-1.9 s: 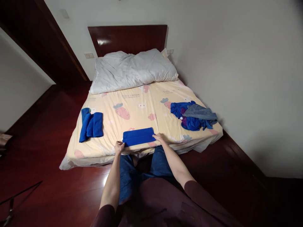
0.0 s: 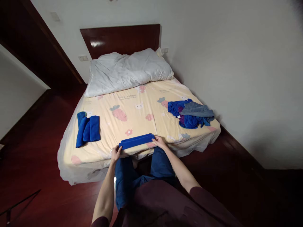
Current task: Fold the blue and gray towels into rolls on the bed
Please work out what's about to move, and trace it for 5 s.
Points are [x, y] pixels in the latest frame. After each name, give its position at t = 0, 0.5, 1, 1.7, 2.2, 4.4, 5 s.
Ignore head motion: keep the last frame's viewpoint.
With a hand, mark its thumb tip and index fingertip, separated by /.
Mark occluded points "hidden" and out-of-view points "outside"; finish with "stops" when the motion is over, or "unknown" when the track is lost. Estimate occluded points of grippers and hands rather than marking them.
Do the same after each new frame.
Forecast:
blue towel: [137, 141] [137, 141] [139, 140] [137, 142] [138, 143] [99, 127] [100, 121]
left hand: [122, 146]/[122, 147] [122, 145]/[122, 147] [127, 144]/[123, 138] [125, 157]/[123, 154] [127, 140]/[129, 145] [98, 125]/[96, 122] [107, 130]/[108, 128]
right hand: [152, 139]/[155, 140] [152, 138]/[155, 140] [150, 138]/[152, 133] [150, 137]/[147, 134] [151, 141]/[147, 137] unknown

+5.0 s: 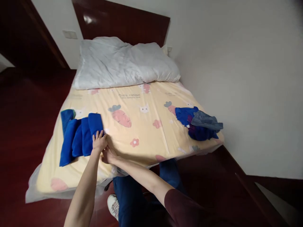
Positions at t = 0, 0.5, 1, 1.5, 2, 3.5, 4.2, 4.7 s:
gray towel: [206, 121] [206, 121] [205, 120] [203, 136] [177, 167] [147, 196] outside [148, 211]
left hand: [106, 138]/[107, 135] [128, 159]/[130, 148] [160, 195]/[166, 193] [168, 196]/[167, 181] outside outside unknown
right hand: [101, 156]/[99, 149] [172, 131]/[169, 129] [208, 125]/[205, 124] [183, 170]/[178, 168] [171, 226]/outside [182, 207]/[181, 210] [193, 209]/[191, 209] unknown

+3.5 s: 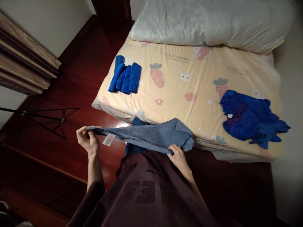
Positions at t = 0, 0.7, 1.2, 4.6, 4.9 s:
gray towel: [149, 136] [122, 143] [146, 136] [176, 107] [174, 104]
left hand: [91, 128]/[88, 129] [43, 135]/[45, 139] [79, 119]/[77, 112] [132, 109]/[134, 107] [154, 100]/[154, 93]
right hand: [170, 152]/[168, 152] [178, 159]/[176, 159] unknown

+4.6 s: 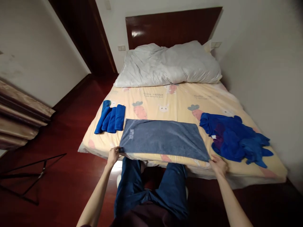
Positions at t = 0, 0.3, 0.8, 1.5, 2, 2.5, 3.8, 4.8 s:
gray towel: [163, 139] [160, 137] [157, 137] [157, 139] [157, 140] [158, 137] [158, 137] [154, 134]
left hand: [119, 150]/[122, 147] [139, 137]/[139, 131] [143, 139]/[143, 131] [131, 121]/[133, 120] [129, 116]/[129, 117] [136, 120]/[136, 115] [133, 120]/[131, 115] [138, 130]/[136, 124]
right hand: [209, 157]/[209, 154] [181, 134]/[182, 128] [162, 137]/[164, 129] [194, 123]/[191, 120] unknown

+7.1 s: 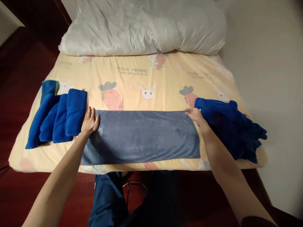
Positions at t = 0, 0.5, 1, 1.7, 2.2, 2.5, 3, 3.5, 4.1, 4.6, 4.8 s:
gray towel: [143, 136] [141, 135] [140, 136] [140, 136] [139, 138] [139, 135] [140, 136] [144, 138] [158, 148] [144, 173] [143, 219]
left hand: [99, 115]/[93, 107] [99, 119]/[94, 110] [98, 184]/[92, 171] [108, 194]/[110, 182] [134, 120]/[137, 119] [142, 113]/[142, 110] [143, 109]/[142, 108] [141, 104]/[143, 103] unknown
right hand: [184, 111]/[185, 111] [187, 114]/[190, 108] [188, 169]/[190, 161] [139, 170]/[139, 169] [141, 167]/[138, 164] [141, 163]/[139, 160] [142, 165]/[140, 163] [154, 182]/[152, 189] unknown

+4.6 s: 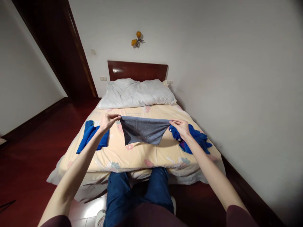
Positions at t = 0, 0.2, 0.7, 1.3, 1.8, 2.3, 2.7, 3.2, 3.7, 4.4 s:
gray towel: [144, 129] [144, 136] [145, 153] [142, 125] [140, 143] [139, 151] [139, 152] stops
left hand: [122, 116]/[121, 115] [119, 127]/[118, 126] [122, 129]/[121, 129] [122, 133]/[123, 131] [125, 156]/[124, 155] [121, 165]/[120, 162] [124, 155]/[122, 155] [126, 134]/[125, 135] [127, 132]/[127, 133] [134, 137]/[132, 133]
right hand: [169, 121]/[170, 119] [172, 131]/[173, 129] [167, 128]/[168, 127] [162, 130]/[163, 130] [156, 153]/[158, 154] [158, 163]/[161, 164] [155, 151]/[157, 151] [148, 134]/[150, 135] [152, 134]/[151, 134] [145, 136]/[146, 133]

